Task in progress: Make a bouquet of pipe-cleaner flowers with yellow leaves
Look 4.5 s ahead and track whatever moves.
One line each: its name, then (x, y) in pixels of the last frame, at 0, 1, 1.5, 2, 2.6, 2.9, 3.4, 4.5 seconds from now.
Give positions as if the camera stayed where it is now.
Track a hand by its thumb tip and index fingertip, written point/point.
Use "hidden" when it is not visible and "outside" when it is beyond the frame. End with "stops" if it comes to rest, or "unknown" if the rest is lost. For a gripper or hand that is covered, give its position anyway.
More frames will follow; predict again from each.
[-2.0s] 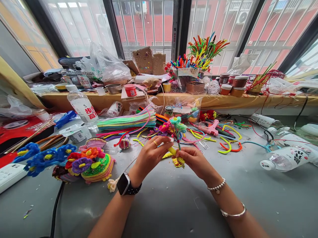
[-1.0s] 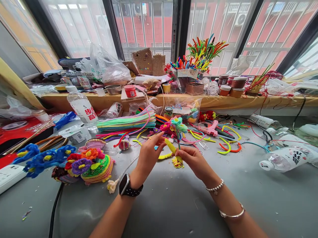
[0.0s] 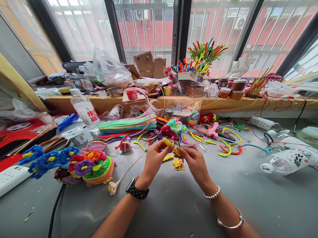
bunch of multicolored pipe-cleaner flowers: (175, 132) (176, 135) (183, 138) (185, 136) (183, 134) (182, 133) (188, 136) (184, 135)
yellow pipe-cleaner leaf: (170, 145) (173, 145) (181, 148) (181, 148) (181, 145) (181, 146) (182, 150) (180, 149)
left hand: (174, 147)/(174, 146) (176, 148)/(176, 146) (177, 152)/(178, 148) (184, 155)/(182, 163) (182, 151)/(178, 159) (181, 151)/(177, 160) (180, 152)/(178, 162) (179, 152)/(178, 161)
right hand: (179, 149)/(174, 153) (173, 155)/(171, 156) (178, 149)/(177, 153) (180, 149)/(179, 152) (181, 148)/(182, 147) (182, 149)/(183, 140) (189, 149)/(185, 147) (188, 149)/(184, 151)

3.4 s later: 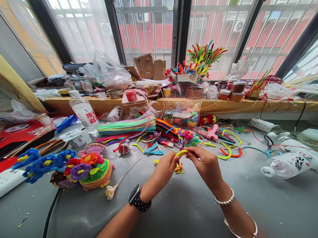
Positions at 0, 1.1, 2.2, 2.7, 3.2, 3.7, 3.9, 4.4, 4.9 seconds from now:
bunch of multicolored pipe-cleaner flowers: (187, 139) (184, 138) (184, 139) (188, 139) (183, 141) (205, 136) (202, 134) (196, 134) (194, 135)
yellow pipe-cleaner leaf: (181, 153) (179, 151) (180, 149) (178, 148) (177, 151) (175, 147) (180, 151) stops
left hand: (179, 155)/(177, 166) (178, 155)/(177, 165) (183, 157)/(181, 157) (182, 156)/(179, 157) (182, 158)/(177, 159) (180, 156)/(181, 158) (182, 159)/(185, 159) (181, 161)/(182, 166) (180, 157)/(181, 160)
right hand: (189, 152)/(184, 150) (187, 152)/(184, 153) (181, 152)/(181, 159) (182, 151)/(180, 151) (180, 154)/(178, 154) (191, 145)/(186, 148) (193, 145)/(190, 149) (181, 152)/(189, 153) (181, 153)/(183, 150)

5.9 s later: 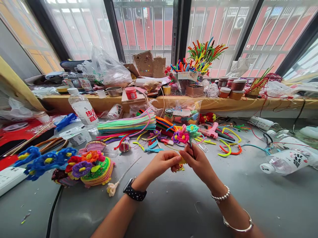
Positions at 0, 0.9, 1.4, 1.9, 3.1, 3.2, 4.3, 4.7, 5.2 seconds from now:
bunch of multicolored pipe-cleaner flowers: (187, 136) (186, 137) (188, 135) (195, 132) (194, 137) (188, 140) stops
yellow pipe-cleaner leaf: (182, 159) (182, 162) (182, 162) (183, 160) (180, 164) (172, 165) (169, 149) (172, 149) (175, 151)
left hand: (184, 157)/(181, 166) (183, 160)/(180, 169) (182, 160)/(180, 170) (181, 162)/(179, 169) (174, 162)/(177, 174) (173, 157)/(179, 173) (172, 151)/(172, 149) (171, 151)/(172, 149) (173, 152)/(173, 148)
right hand: (181, 151)/(192, 156) (182, 154)/(191, 158) (182, 154)/(191, 159) (185, 153)/(194, 158) (186, 156)/(194, 162) (183, 157)/(191, 163) (177, 154)/(184, 155) (178, 154)/(186, 154) (178, 154)/(190, 157)

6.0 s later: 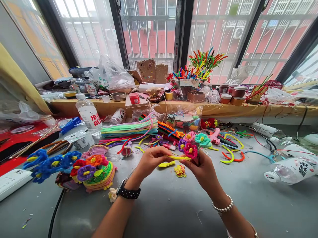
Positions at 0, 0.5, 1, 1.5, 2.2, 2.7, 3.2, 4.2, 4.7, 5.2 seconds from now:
bunch of multicolored pipe-cleaner flowers: (194, 145) (191, 142) (193, 145) (193, 146) (188, 141) (187, 143) (188, 142) (187, 144) (186, 145) (189, 143)
yellow pipe-cleaner leaf: (179, 158) (178, 155) (180, 158) (175, 155) (174, 156) (174, 158) (172, 153) (174, 154) (176, 154) (176, 152)
left hand: (173, 158)/(173, 157) (174, 155)/(176, 154) (174, 159)/(174, 160) (172, 149)/(173, 152) (174, 153)/(172, 150) (173, 152)/(170, 149) (177, 158)/(178, 152) (179, 155)/(175, 161) (180, 154)/(179, 160) (181, 160)/(181, 158)
right hand: (181, 160)/(195, 163) (181, 158)/(193, 162) (182, 158)/(196, 164) (183, 157)/(194, 162) (179, 159)/(186, 161) (179, 160)/(190, 164) (179, 159)/(188, 164) (181, 158)/(179, 156) (180, 159)/(181, 159) (183, 157)/(183, 156)

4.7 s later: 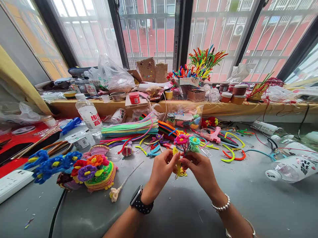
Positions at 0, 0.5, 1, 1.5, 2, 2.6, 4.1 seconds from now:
bunch of multicolored pipe-cleaner flowers: (186, 144) (190, 142) (190, 142) (191, 141) (192, 143) (190, 143) (192, 140)
yellow pipe-cleaner leaf: (176, 153) (176, 152) (179, 153) (182, 153) (181, 153) (183, 152) (187, 150)
left hand: (180, 153)/(180, 159) (182, 159)/(182, 157) (183, 158)/(181, 156) (183, 158)/(184, 156) (184, 160)/(182, 156) (186, 161)/(185, 162) (188, 164)/(192, 169)
right hand: (180, 158)/(181, 158) (183, 156)/(183, 155) (185, 155)/(185, 155) stops

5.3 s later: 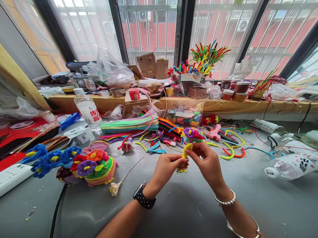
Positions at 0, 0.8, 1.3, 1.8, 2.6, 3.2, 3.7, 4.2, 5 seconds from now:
bunch of multicolored pipe-cleaner flowers: (192, 137) (192, 138) (194, 139) (191, 135) (189, 133) (188, 133) (187, 132) (188, 131) (190, 132)
left hand: (189, 159)/(189, 166) (189, 159)/(189, 167) (191, 161)/(190, 169) (189, 157)/(191, 160) (188, 154)/(193, 162) (189, 155)/(193, 161) (188, 156)/(194, 166) (186, 156)/(193, 164) (188, 158)/(191, 169)
right hand: (187, 150)/(188, 149) (188, 152)/(189, 152) (190, 150)/(189, 147) (194, 151)/(193, 145) (189, 149)/(186, 149) (189, 150)/(186, 150) (188, 151)/(184, 148) (187, 152)/(184, 145) (189, 150)/(187, 145)

